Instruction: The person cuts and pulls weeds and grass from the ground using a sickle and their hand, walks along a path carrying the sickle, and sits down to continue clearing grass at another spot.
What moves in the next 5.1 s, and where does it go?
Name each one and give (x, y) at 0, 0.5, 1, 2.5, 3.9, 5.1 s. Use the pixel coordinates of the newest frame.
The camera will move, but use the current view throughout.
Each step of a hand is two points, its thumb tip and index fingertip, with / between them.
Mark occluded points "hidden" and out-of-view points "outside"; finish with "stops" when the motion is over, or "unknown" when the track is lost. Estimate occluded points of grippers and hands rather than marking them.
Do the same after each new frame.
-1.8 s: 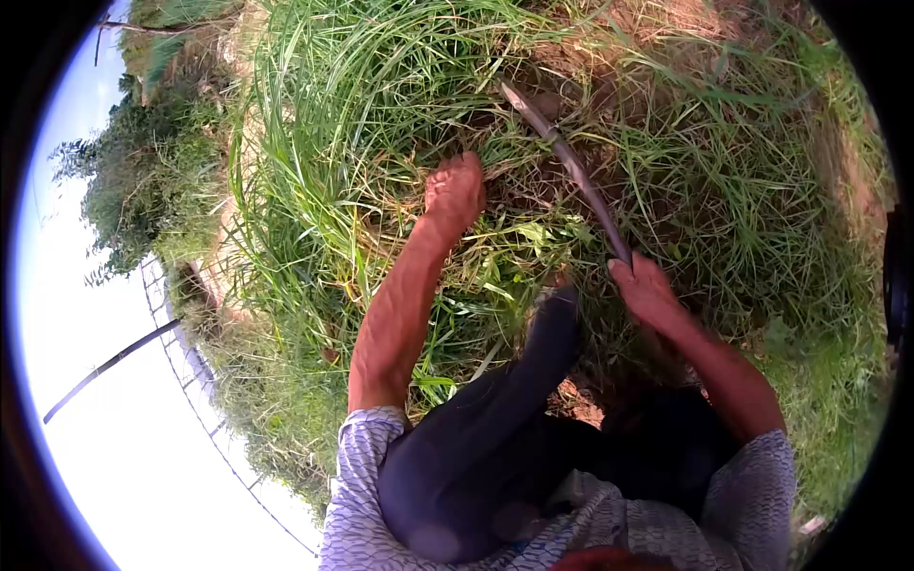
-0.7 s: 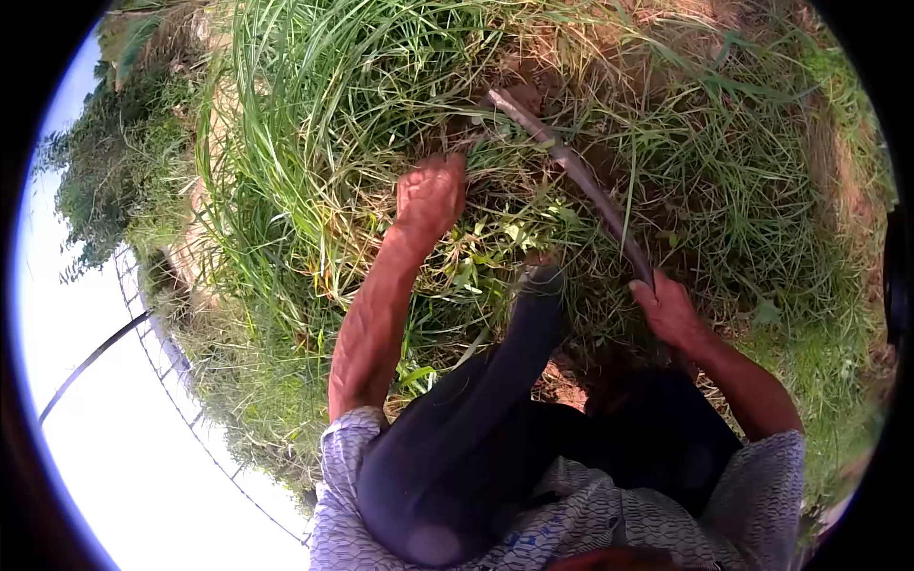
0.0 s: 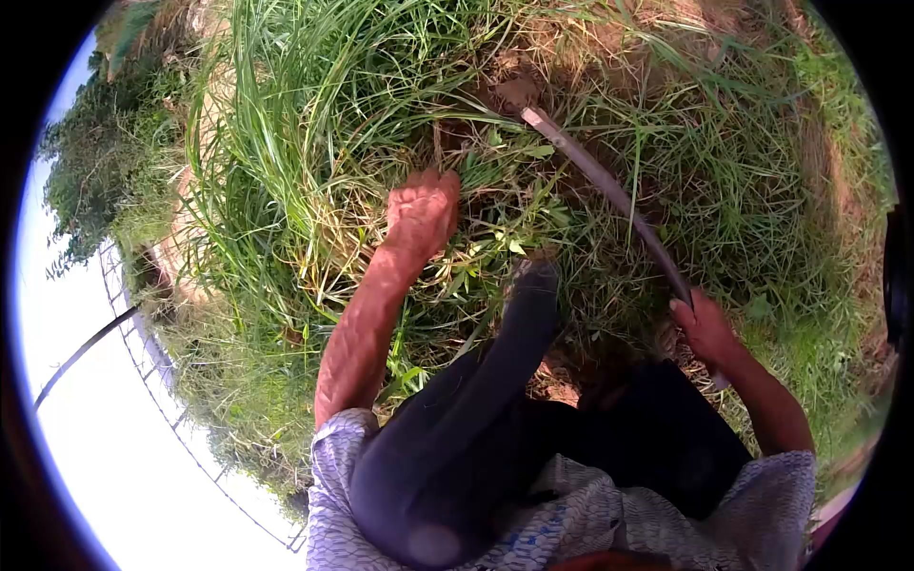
sickle with long wooden handle: (614, 193) (639, 232) (650, 163) (590, 287) (758, 224) (734, 233)
bunch of long grass: (403, 171) (369, 201) (316, 179) (287, 263) (306, 212) (192, 169)
left hand: (440, 194)/(437, 189) (408, 237)/(417, 219) (346, 224)/(348, 207) (311, 324)/(304, 310) (355, 250)/(350, 226) (247, 172)/(241, 173)
right hand: (675, 300)/(682, 308) (700, 368)/(707, 374) (680, 279)/(690, 294) (684, 398)/(695, 395) (732, 360)/(733, 366) (698, 368)/(702, 373)

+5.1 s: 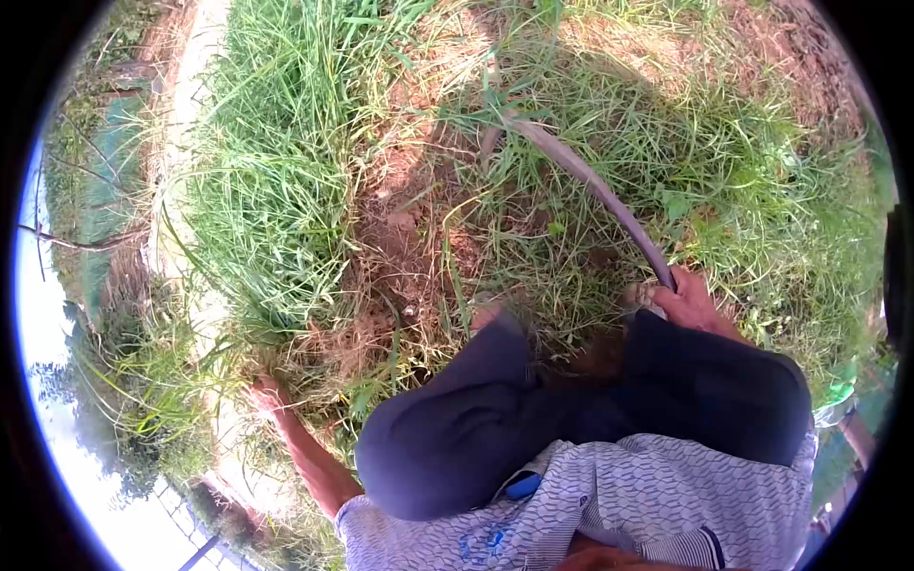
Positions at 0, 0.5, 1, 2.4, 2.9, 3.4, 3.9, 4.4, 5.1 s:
sickle with long wooden handle: (588, 178) (743, 180) (648, 186) (539, 171) (493, 195) (543, 181) (532, 190) (545, 184) (526, 190)
handful of weeds with roots: hidden hidden hidden (726, 271) (743, 242) (710, 284) (739, 257) (667, 314) (715, 258)
left hand: (255, 364)/(251, 368) (327, 323)/(315, 313) (549, 211)/(492, 172) (537, 128)/(530, 146) (481, 148)/(479, 165) (545, 133)/(531, 155) (535, 149)/(527, 167) (552, 143)/(539, 165) (538, 161)/(525, 180)
right hand: (652, 292)/(664, 292) (725, 297)/(722, 298) (687, 312)/(679, 314) (710, 279)/(716, 270) (725, 241)/(727, 243) (700, 287)/(701, 284) (727, 258)/(726, 259) (679, 313)/(675, 302) (701, 272)/(700, 264)

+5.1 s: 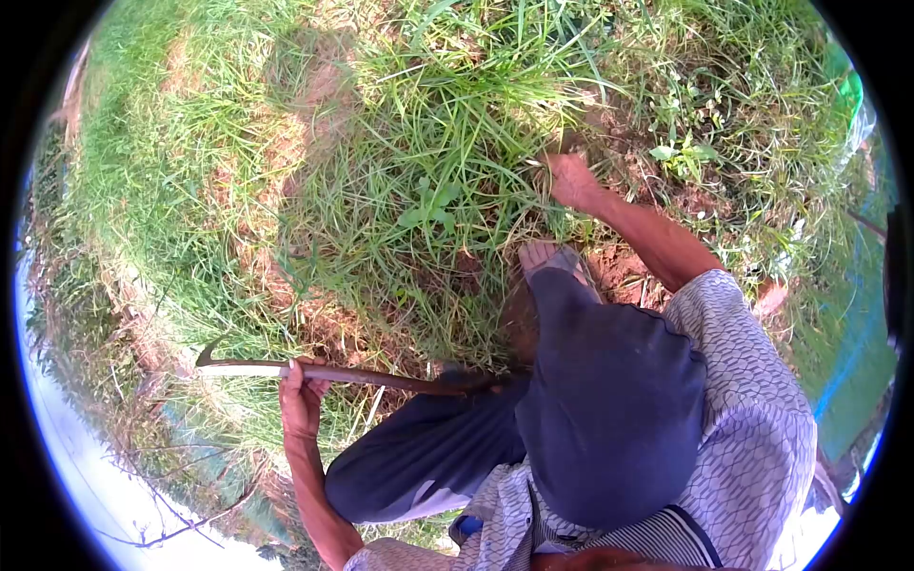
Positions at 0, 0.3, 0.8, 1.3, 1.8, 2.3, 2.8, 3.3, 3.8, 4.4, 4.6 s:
sickle with long wooden handle: (307, 371) (308, 363) (307, 366) (303, 362) (305, 367) (302, 362) (306, 365) (311, 355) (311, 354) (245, 330) (250, 317)
handful of weeds with roots: (557, 154) (533, 160) (528, 164) (495, 131) (527, 179) (507, 174) (501, 185) (568, 159) (568, 170) (435, 237) (394, 275)
left hand: (291, 361)/(308, 360) (292, 353)/(311, 355) (295, 356)/(310, 355) (295, 353)/(312, 352) (296, 357)/(313, 359) (300, 352)/(316, 354) (299, 355)/(315, 356) (304, 345)/(322, 346) (305, 344)/(321, 345) (286, 332)/(295, 337) (302, 330)/(308, 333)
right hand: (555, 185)/(551, 176) (529, 182)/(528, 167) (510, 168)/(503, 171) (471, 124)/(461, 134) (514, 181)/(508, 177) (487, 171)/(491, 178) (483, 205)/(485, 206) (569, 188)/(568, 170) (569, 182)/(570, 181) (450, 251)/(439, 228) (428, 259)/(394, 255)

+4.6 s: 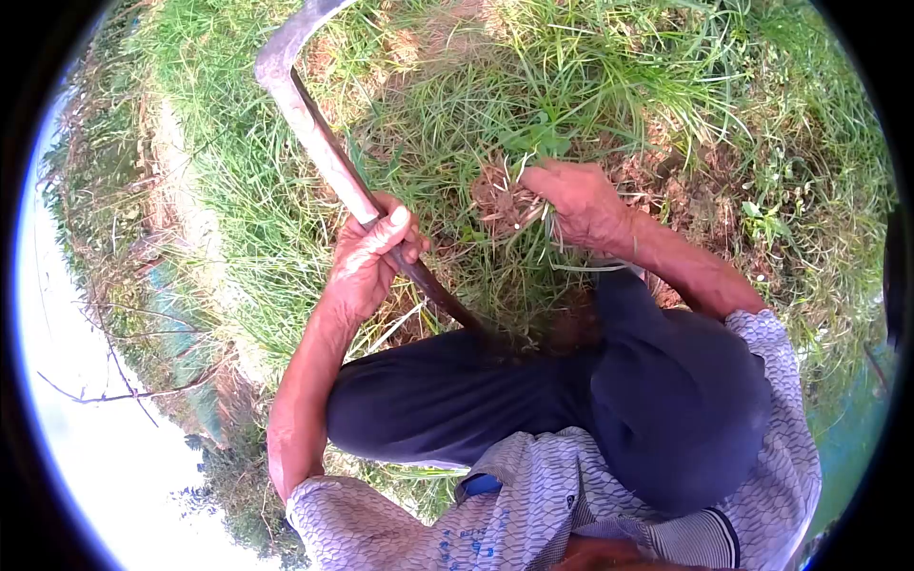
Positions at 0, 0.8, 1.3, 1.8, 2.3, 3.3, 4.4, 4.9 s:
sickle with long wooden handle: (340, 174) (366, 194) (363, 188) (359, 172) (245, 151) (823, 191) (809, 160) (789, 157)
handful of weeds with roots: (511, 200) (464, 214) (465, 228) (503, 205) (404, 244) hidden hidden hidden
left hand: (401, 211)/(399, 219) (435, 236)/(411, 233) (428, 218)/(407, 215) (427, 218)/(405, 215) (261, 183)/(319, 183) (446, 15)/(449, 21) (492, 107)/(481, 97) (512, 98)/(497, 87)
right hand: (551, 200)/(524, 179) (501, 208)/(491, 197) (507, 219)/(489, 203) (509, 216)/(514, 195) (459, 279)/(419, 244) (797, 228)/(781, 238) (774, 195)/(757, 205) (756, 201)/(741, 216)

